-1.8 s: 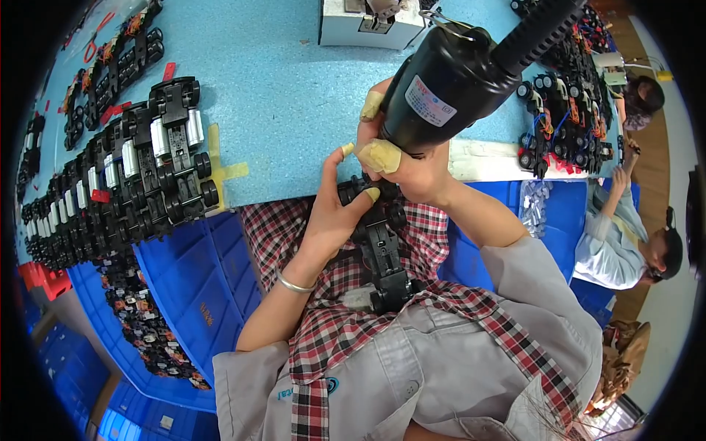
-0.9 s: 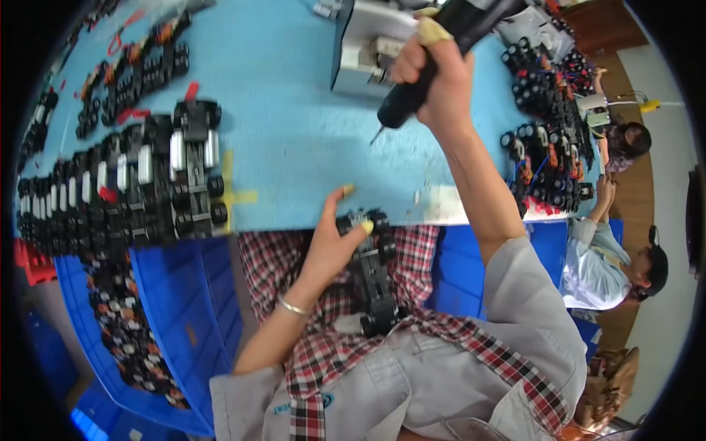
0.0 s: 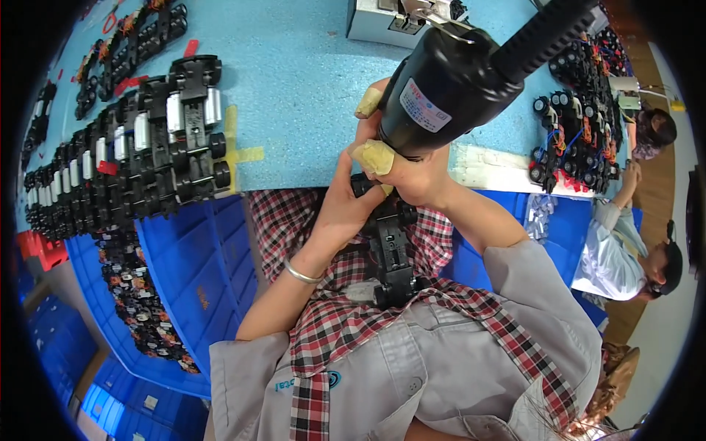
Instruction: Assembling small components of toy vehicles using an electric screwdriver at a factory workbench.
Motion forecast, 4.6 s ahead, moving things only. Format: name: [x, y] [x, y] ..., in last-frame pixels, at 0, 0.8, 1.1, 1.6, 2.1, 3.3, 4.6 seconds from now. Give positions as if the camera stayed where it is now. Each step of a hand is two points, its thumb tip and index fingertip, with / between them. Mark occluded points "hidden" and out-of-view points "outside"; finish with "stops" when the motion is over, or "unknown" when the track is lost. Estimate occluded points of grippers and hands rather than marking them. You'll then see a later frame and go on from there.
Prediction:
black electric screwdriver: [436, 97] [509, 100] [484, 86] [484, 87] [494, 83] [471, 89] [476, 117]
black toy truck chassis: [388, 240] outside hidden hidden hidden [202, 5] [202, 5]
black toy truck chassis: [547, 140] [547, 140] [547, 140] [549, 140] [542, 152] [391, 237] [392, 238]
left hand: [388, 190]/[373, 149] [207, 28]/[214, 13] [345, 9]/outside [530, 179]/[539, 177] [587, 191]/[608, 20] [387, 194]/[365, 146] [388, 196]/[368, 148]
right hand: [355, 156]/[366, 103] [522, 87]/[507, 76] [479, 66]/[474, 68] [488, 67]/[478, 75] [500, 77]/[483, 68] [423, 107]/[415, 66] [396, 156]/[405, 98]

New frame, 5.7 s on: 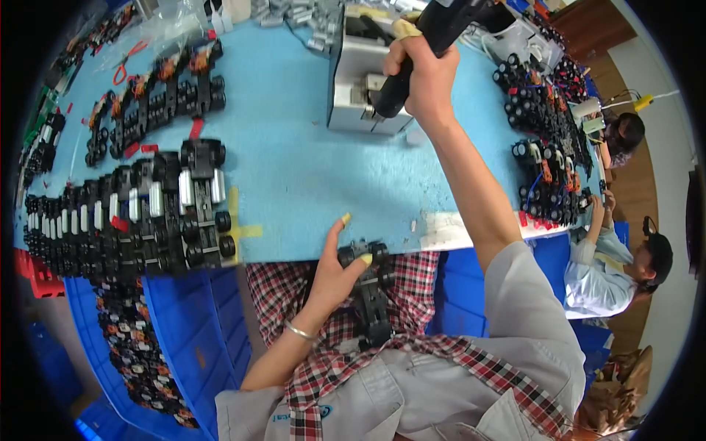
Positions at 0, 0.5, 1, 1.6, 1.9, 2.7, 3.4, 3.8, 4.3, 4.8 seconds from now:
black electric screwdriver: [425, 50] [400, 168] [404, 204] [472, 153] [454, 150] [456, 147] [453, 151] [454, 150] [449, 141] [468, 156]
black toy truck chassis: [371, 293] [373, 292] [372, 296] [264, 54] [248, 72] stops
black toy truck chassis: hidden hidden hidden hidden hidden [548, 184] [525, 179] [519, 174] [506, 133] [456, 282]
left hand: [365, 260]/[347, 219] [369, 256]/[349, 216] [373, 259]/[353, 221] [266, 80]/[274, 55] [311, 65]/[311, 41] [553, 227]/[569, 216] [516, 226]/[535, 215] [515, 223]/[531, 212] [504, 161]/[505, 151] [419, 289]/[451, 242]
right hand: [406, 34]/[405, 27] [351, 212]/[351, 166] [349, 236]/[364, 194] [488, 134]/[472, 127] [454, 134]/[447, 137] [458, 133]/[445, 143] [456, 134]/[444, 143] [458, 133]/[441, 133] [453, 133]/[435, 128] [473, 133]/[454, 129]

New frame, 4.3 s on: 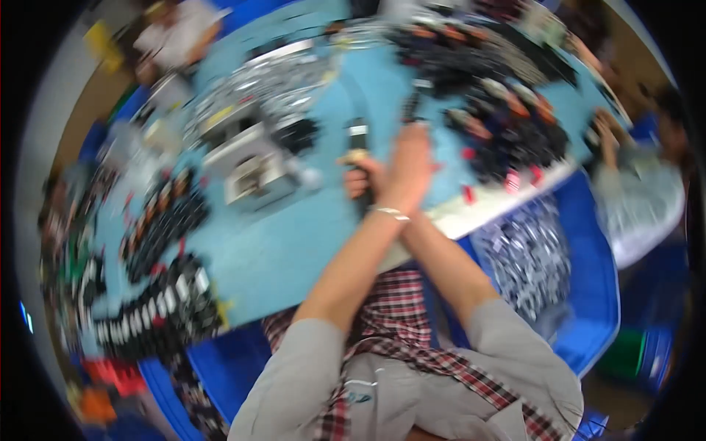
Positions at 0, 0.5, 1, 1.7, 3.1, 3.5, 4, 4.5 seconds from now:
black electric screwdriver: [360, 165] [383, 168] [233, 133] [234, 185] [245, 123] [231, 139] [248, 244] [261, 265]
black toy truck chassis: [414, 119] [237, 304] [313, 336] [328, 336] [325, 332] [326, 332] [329, 334] [332, 337]
left hand: [428, 148]/[424, 138] [218, 327]/[174, 302] [298, 317]/[296, 291] [310, 307]/[298, 281] [312, 307]/[297, 277] [314, 306]/[298, 275] [314, 303]/[300, 274] [321, 305]/[305, 276]
right hand: [356, 157]/[340, 162] [374, 145]/[357, 152] [215, 103]/[211, 105] [199, 139]/[210, 147] [231, 125]/[225, 115] [210, 136]/[217, 135] [235, 281]/[233, 248] [247, 299]/[245, 270]

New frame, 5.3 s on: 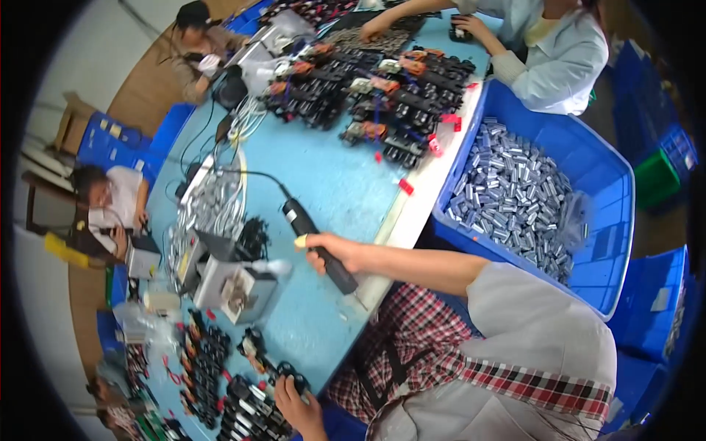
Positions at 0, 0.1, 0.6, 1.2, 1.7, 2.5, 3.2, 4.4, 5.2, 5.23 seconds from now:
black electric screwdriver: [319, 245] [314, 246] [302, 261] [317, 259] [209, 257] [249, 340] [271, 339] [255, 344] [242, 346] [238, 344]
black toy truck chassis: [383, 143] [383, 143] [369, 146] [302, 174] [353, 373] [379, 371] [380, 371] [377, 372] [366, 381] [361, 381]
left hand: [302, 398]/[286, 383] [306, 386]/[288, 370] [409, 162]/[407, 149] [256, 190]/[213, 151] [313, 358]/[298, 345] [350, 352]/[317, 345] [355, 351]/[318, 341] [349, 352]/[317, 342] [339, 361]/[312, 346] [332, 364]/[308, 350]
right hand: [294, 244]/[298, 254] [293, 250]/[302, 256] [291, 269]/[302, 273] [300, 260]/[297, 269] [198, 262]/[188, 260] [230, 344]/[230, 335] [286, 372]/[271, 352] [265, 370]/[252, 353] [251, 359]/[236, 344] [230, 338]/[219, 332]

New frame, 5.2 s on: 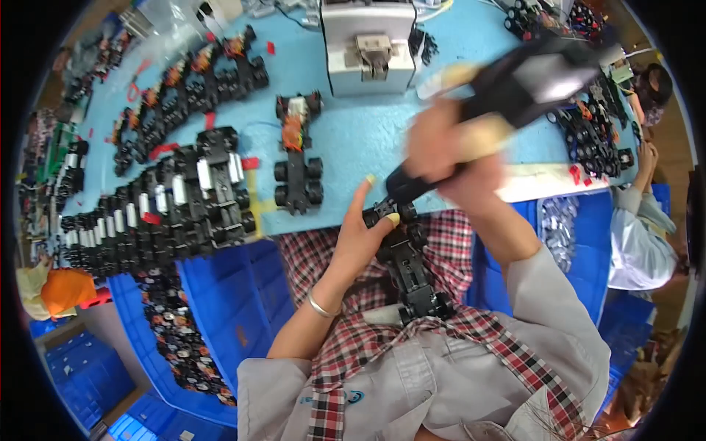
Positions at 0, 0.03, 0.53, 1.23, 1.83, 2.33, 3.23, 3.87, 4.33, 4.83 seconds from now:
black electric screwdriver: [491, 110] [525, 111] [497, 129] [477, 131] [485, 132] [566, 75] [481, 97] [490, 156] [480, 149] outside
black toy truck chassis: [408, 262] [409, 259] [353, 154] stops
black toy truck chassis: hidden hidden [591, 132] [600, 139] [593, 48] [452, 248] [436, 256] stops
left hand: [396, 217]/[377, 176] [390, 214]/[376, 175] [358, 210]/[371, 180] [581, 153]/[597, 156] [602, 43]/[607, 34] [441, 201]/[429, 175] [432, 220]/[417, 185] [431, 220]/[414, 186] [431, 212]/[416, 179] [430, 220]/[412, 187]
right hand: [478, 133]/[454, 93] [551, 106]/[509, 70] [489, 109]/[490, 131] [478, 119]/[468, 121] [479, 119]/[473, 128] [573, 60]/[549, 37] [451, 101]/[432, 84] [426, 184]/[439, 148] [427, 177]/[433, 131] outside

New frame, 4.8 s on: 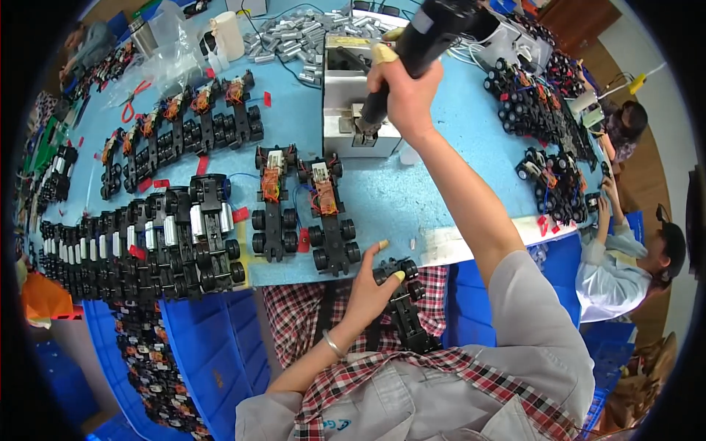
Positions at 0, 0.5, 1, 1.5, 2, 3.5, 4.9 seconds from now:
black electric screwdriver: [408, 61] [445, 154] [430, 217] [518, 182] [491, 184] [488, 187] [420, 190]
black toy truck chassis: [406, 306] [404, 304] [406, 307] [423, 301] [435, 222] [498, 205] [498, 205]
black toy truck chassis: hidden hidden hidden hidden [554, 192] [464, 207] [375, 320]
left hand: [399, 275]/[382, 245] [399, 273]/[382, 245] [398, 273]/[378, 243] [391, 271]/[382, 243] [409, 289]/[425, 259] [489, 137]/[468, 94] [372, 287]/[351, 250]
right hand: [378, 52]/[384, 43] [422, 154]/[406, 125] [378, 250]/[385, 214] [487, 218]/[476, 176] [490, 168]/[477, 174] [491, 175]/[473, 170] [398, 180]/[388, 153]

